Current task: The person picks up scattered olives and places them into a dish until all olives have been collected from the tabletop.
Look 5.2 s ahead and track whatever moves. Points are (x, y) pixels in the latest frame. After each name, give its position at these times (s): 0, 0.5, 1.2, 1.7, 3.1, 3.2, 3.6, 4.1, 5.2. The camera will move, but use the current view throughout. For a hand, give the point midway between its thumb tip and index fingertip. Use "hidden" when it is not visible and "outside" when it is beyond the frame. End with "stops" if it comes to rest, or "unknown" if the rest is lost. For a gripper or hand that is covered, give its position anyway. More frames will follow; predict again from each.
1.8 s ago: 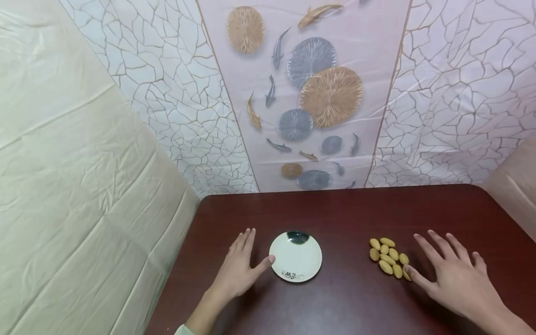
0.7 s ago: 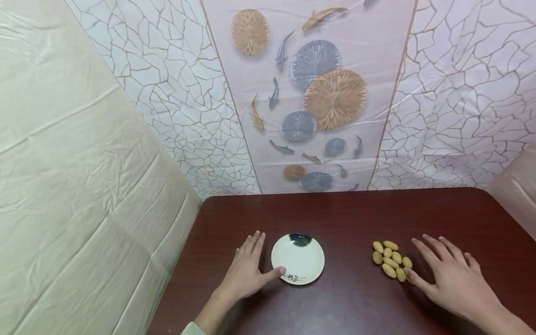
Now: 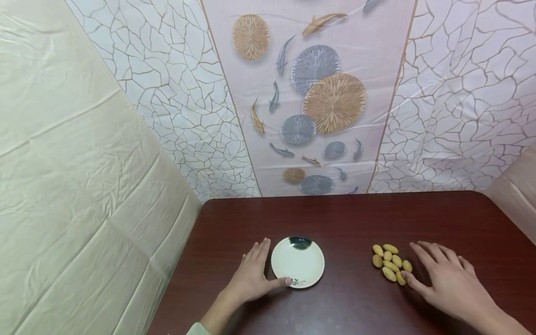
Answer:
yellow-green olive: hidden (411, 278) (411, 278) (412, 279) (413, 271) (410, 270) (397, 265) (386, 265) (365, 263)
right hand: (408, 257) (409, 260) (409, 271) (413, 279) (410, 271) (408, 271) (398, 267) (386, 267) (365, 265)

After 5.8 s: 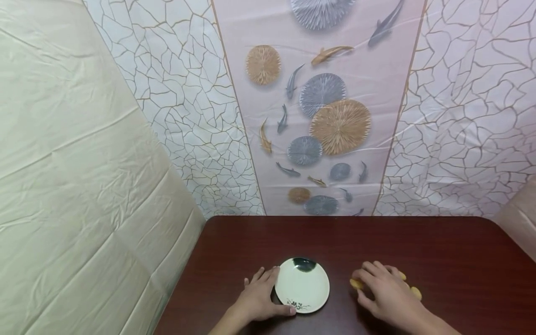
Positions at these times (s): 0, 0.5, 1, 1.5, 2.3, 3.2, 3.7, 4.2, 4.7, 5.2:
yellow-green olive: (357, 284) (350, 286) (344, 286) (338, 285) (331, 286) (323, 289) (321, 290) (319, 291) stops
right hand: (358, 285) (352, 287) (345, 287) (340, 286) (333, 287) (325, 291) stops

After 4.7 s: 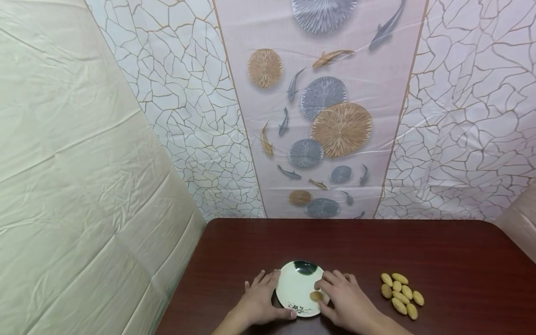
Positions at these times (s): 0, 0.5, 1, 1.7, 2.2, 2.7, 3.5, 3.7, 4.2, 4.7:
right hand: (321, 297) (323, 294) (331, 293) (341, 295) (357, 298) (374, 297) (392, 305) (390, 304) (388, 300) (386, 299)

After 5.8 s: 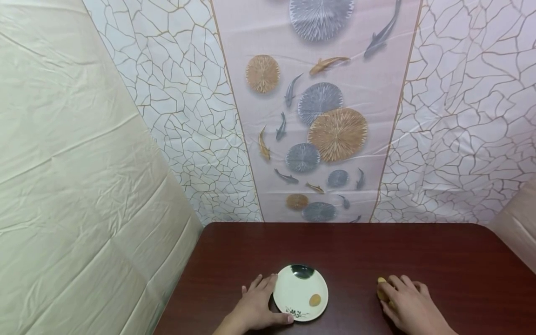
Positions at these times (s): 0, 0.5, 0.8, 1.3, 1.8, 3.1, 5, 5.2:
brownish-yellow olive: (381, 294) (381, 295) (382, 294) (381, 295) (381, 294) (370, 290) (338, 290) (334, 290)
right hand: (382, 294) (382, 296) (381, 295) (381, 296) (381, 295) (372, 291) (340, 292) (336, 291)

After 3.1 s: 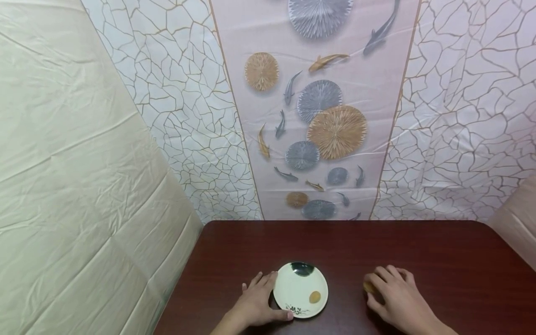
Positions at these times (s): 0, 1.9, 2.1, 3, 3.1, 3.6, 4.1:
brownish-yellow olive: (369, 287) (338, 288) (334, 287) (322, 289) (322, 289) (318, 285) (316, 286)
right hand: (371, 288) (340, 289) (336, 289) (324, 289) (323, 289) (321, 286) (320, 285)

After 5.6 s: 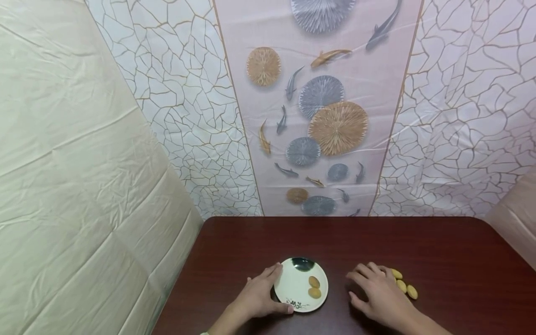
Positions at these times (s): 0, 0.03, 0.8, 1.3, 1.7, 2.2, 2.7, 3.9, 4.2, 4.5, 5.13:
yellow-green olive: hidden hidden hidden hidden hidden hidden hidden (378, 273) (376, 273) (373, 272) (362, 273)
right hand: (351, 285) (352, 285) (366, 285) (371, 284) (373, 287) (375, 285) (381, 278) (382, 274) (380, 273) (376, 272) (365, 273)

